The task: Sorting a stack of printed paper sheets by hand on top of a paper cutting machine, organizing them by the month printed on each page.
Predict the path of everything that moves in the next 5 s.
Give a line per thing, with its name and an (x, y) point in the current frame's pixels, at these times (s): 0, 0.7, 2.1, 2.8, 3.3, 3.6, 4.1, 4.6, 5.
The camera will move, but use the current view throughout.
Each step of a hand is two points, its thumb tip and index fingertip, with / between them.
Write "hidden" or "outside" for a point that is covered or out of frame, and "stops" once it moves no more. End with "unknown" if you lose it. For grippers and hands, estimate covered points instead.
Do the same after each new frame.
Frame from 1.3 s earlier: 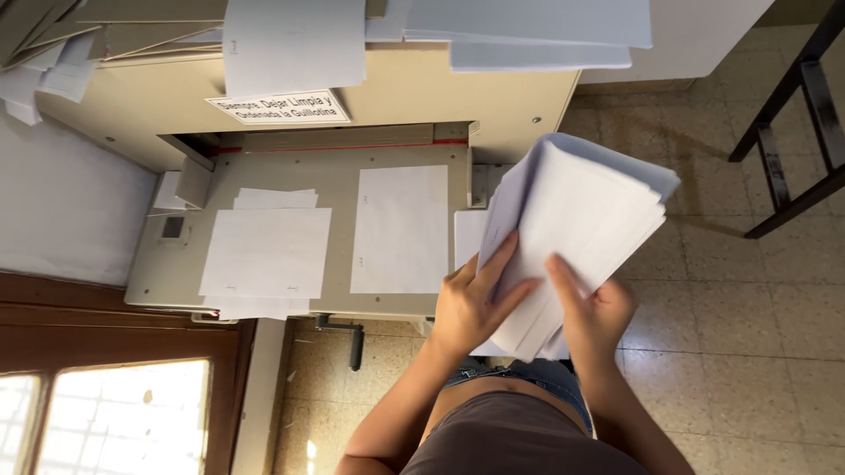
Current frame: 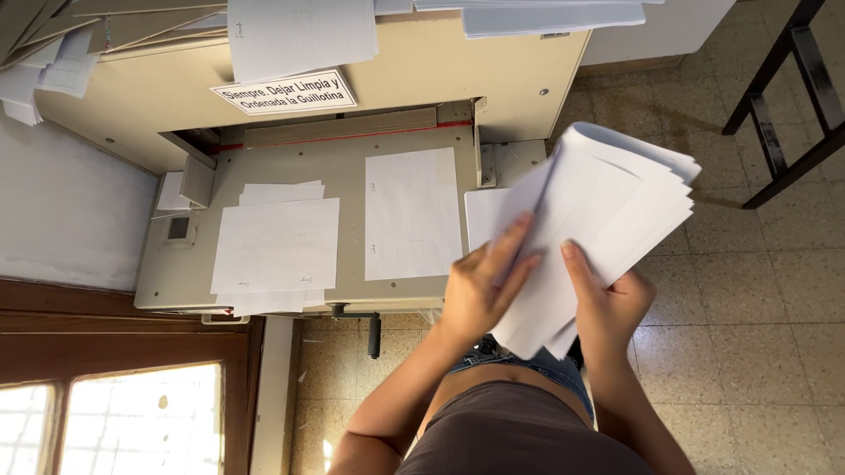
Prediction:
stack of white sheets printed Zeta Mayo/Junio: (584, 235) (589, 243) (562, 221) (571, 222) (569, 232) (559, 234) (520, 251) (539, 205) (521, 262)
left hand: (531, 261)/(527, 222) (493, 239)/(471, 199) (501, 245)/(506, 214) (479, 239)/(468, 190) (483, 256)/(492, 220) (497, 253)/(488, 205) (479, 260)/(479, 238) (503, 224)/(493, 238) (484, 283)/(468, 264)
right hand: (567, 256)/(580, 258) (589, 260)/(600, 264) (544, 226)/(560, 224) (555, 235)/(574, 232) (571, 240)/(588, 236) (587, 229)/(601, 224) (564, 232)/(574, 200) (540, 221)/(557, 221) (555, 262)/(575, 252)

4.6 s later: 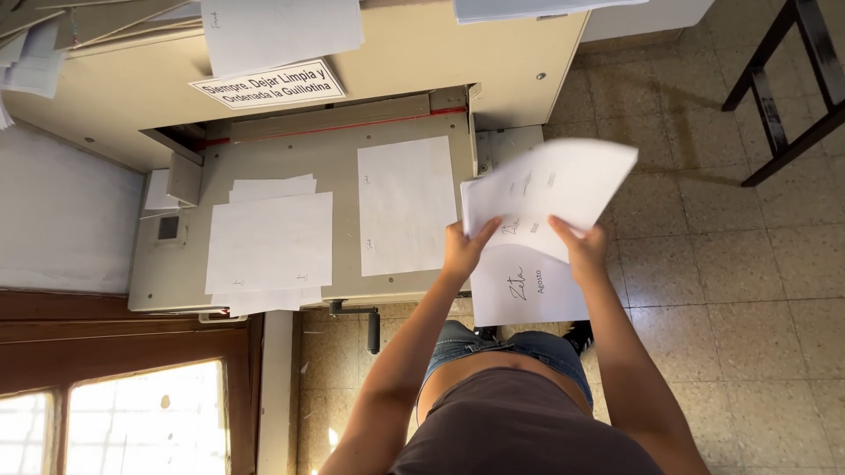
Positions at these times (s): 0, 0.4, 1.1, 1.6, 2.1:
stack of white sheets printed Zeta Mayo/Junio: (541, 201) (523, 258) (545, 236) (540, 220) (532, 194)
left hand: (504, 221)/(494, 236) (486, 280)/(469, 260) (500, 282)/(488, 252) (491, 220)/(471, 187) (491, 212)/(475, 188)
right hand: (543, 217)/(559, 215) (558, 257)/(578, 246) (563, 272)/(571, 249) (547, 235)/(572, 204) (536, 202)/(559, 191)

